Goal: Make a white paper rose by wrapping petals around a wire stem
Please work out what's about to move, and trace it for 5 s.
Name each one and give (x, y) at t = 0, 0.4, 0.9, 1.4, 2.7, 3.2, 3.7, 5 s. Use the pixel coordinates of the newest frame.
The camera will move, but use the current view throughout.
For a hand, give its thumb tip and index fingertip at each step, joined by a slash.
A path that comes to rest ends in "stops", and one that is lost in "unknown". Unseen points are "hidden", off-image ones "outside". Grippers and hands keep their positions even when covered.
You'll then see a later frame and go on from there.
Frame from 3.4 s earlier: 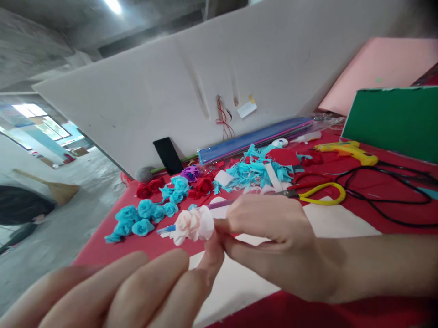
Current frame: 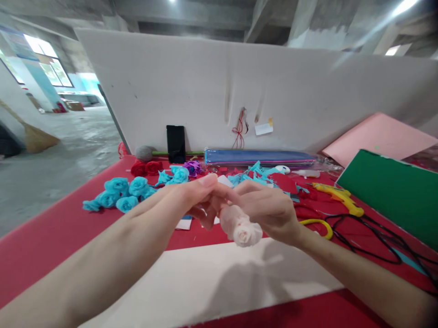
white paper rose on wire stem: (241, 228) (234, 240) (232, 226) (219, 194) (214, 200) (215, 201) (221, 197) (260, 243)
white paper petal: hidden hidden (181, 221) (181, 221) (185, 222) (178, 225) (168, 216) hidden
left hand: (207, 187)/(231, 197) (222, 221)/(233, 239) (211, 177)/(210, 211) (177, 224)/(177, 225) (180, 225)/(181, 218) (179, 218)/(179, 212) (169, 216)/(170, 212) (187, 196)/(189, 203)
right hand: (246, 220)/(232, 229) (239, 224)/(228, 234) (241, 220)/(225, 225) (227, 202)/(219, 216) (223, 209)/(217, 220) (225, 208)/(218, 219) (227, 206)/(216, 213) (262, 218)/(241, 228)

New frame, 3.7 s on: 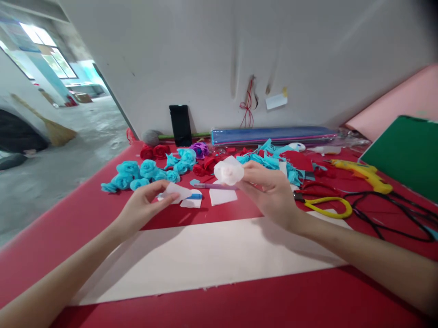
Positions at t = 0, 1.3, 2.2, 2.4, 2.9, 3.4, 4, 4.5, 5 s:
white paper rose on wire stem: (229, 171) (276, 212) (264, 165) (263, 136) (273, 135) (257, 148) (253, 157) (248, 148) (242, 148)
left hand: (178, 194)/(179, 191) (188, 164)/(191, 171) (252, 176)/(271, 184) (244, 154)/(257, 181) (241, 149)/(252, 162) (257, 165)/(257, 171) (255, 175)/(250, 171) (248, 161)/(246, 151) (241, 162)/(239, 157)
right hand: (236, 181)/(224, 187) (280, 183)/(252, 196) (278, 169)/(261, 187) (265, 160)/(258, 188) (259, 159)/(244, 166) (252, 167)/(241, 191) (254, 170)/(230, 155) (252, 165)/(245, 185) (254, 164)/(236, 180)

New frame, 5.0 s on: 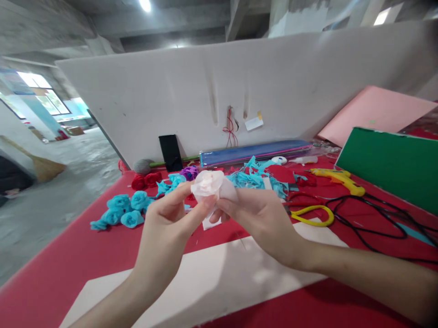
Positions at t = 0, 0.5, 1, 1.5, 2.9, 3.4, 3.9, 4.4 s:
white paper rose on wire stem: (211, 186) (217, 185) (214, 187) (212, 192) (207, 207) (208, 214) (211, 216) (208, 218)
left hand: (212, 197)/(211, 192) (206, 193)/(210, 193) (215, 199)/(218, 187) (215, 203)/(220, 204) (220, 206)/(213, 202) (217, 214)/(218, 215) (219, 219)/(226, 217) (219, 218)/(221, 225)
right hand: (219, 200)/(208, 215) (222, 194)/(219, 216) (221, 201)/(216, 225) (220, 203)/(223, 231) (221, 214)/(228, 230) (229, 217)/(243, 236) (229, 218)/(247, 240) (234, 219)/(244, 244)

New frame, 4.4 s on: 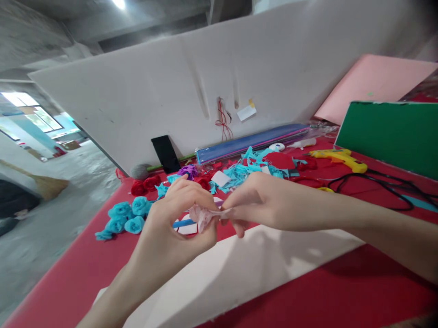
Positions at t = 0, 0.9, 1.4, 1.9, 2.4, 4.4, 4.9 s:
white paper rose on wire stem: (203, 217) (202, 213) (201, 214) (194, 213) (206, 181) (201, 197) (202, 208)
left hand: (215, 215)/(217, 223) (213, 207)/(214, 213) (213, 216)/(215, 212) (208, 206)/(208, 208) (170, 185)/(178, 183) unknown
right hand: (229, 215)/(243, 239) (240, 210)/(235, 221) (237, 215)/(239, 224) (223, 206)/(216, 205) (217, 191)/(214, 208) (225, 218)/(217, 203) (226, 232)/(214, 218)

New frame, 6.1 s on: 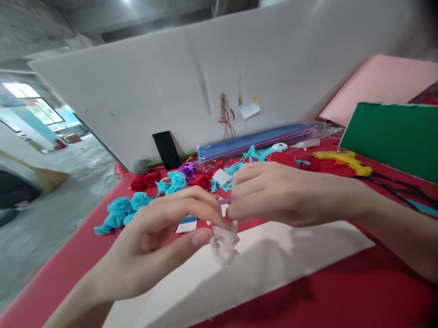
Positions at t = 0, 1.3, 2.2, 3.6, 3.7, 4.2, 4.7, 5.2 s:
white paper rose on wire stem: (223, 242) (238, 245) (214, 221) (232, 227) (232, 222) (207, 187) (204, 197) (195, 208)
left hand: (214, 229)/(232, 236) (234, 249)/(245, 238) (220, 237)/(228, 214) (216, 226)/(222, 195) (196, 200)/(197, 176) (183, 219)/(185, 218) (187, 230)/(188, 228) (186, 232)/(187, 229)
right hand: (240, 215)/(234, 230) (255, 225)/(260, 245) (238, 194)/(229, 210) (225, 221)/(222, 231) (224, 215)/(220, 227) (218, 194)/(222, 212) (216, 203)/(223, 220) (203, 214)/(208, 226)

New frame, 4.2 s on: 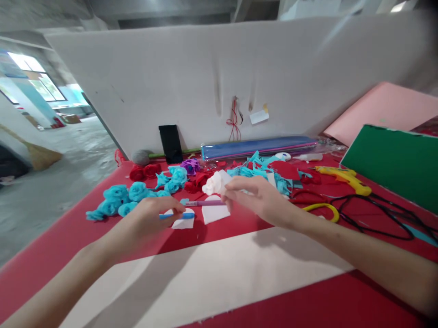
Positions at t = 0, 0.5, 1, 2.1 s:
white paper rose on wire stem: (216, 184) (210, 194) (198, 204) (182, 198)
left hand: (184, 214)/(186, 213) (184, 226)/(185, 225) (185, 228)/(185, 225) (185, 229)/(186, 222)
right hand: (227, 193)/(229, 211) (222, 202)/(226, 220) (205, 212)/(209, 224) (181, 205)/(182, 205)

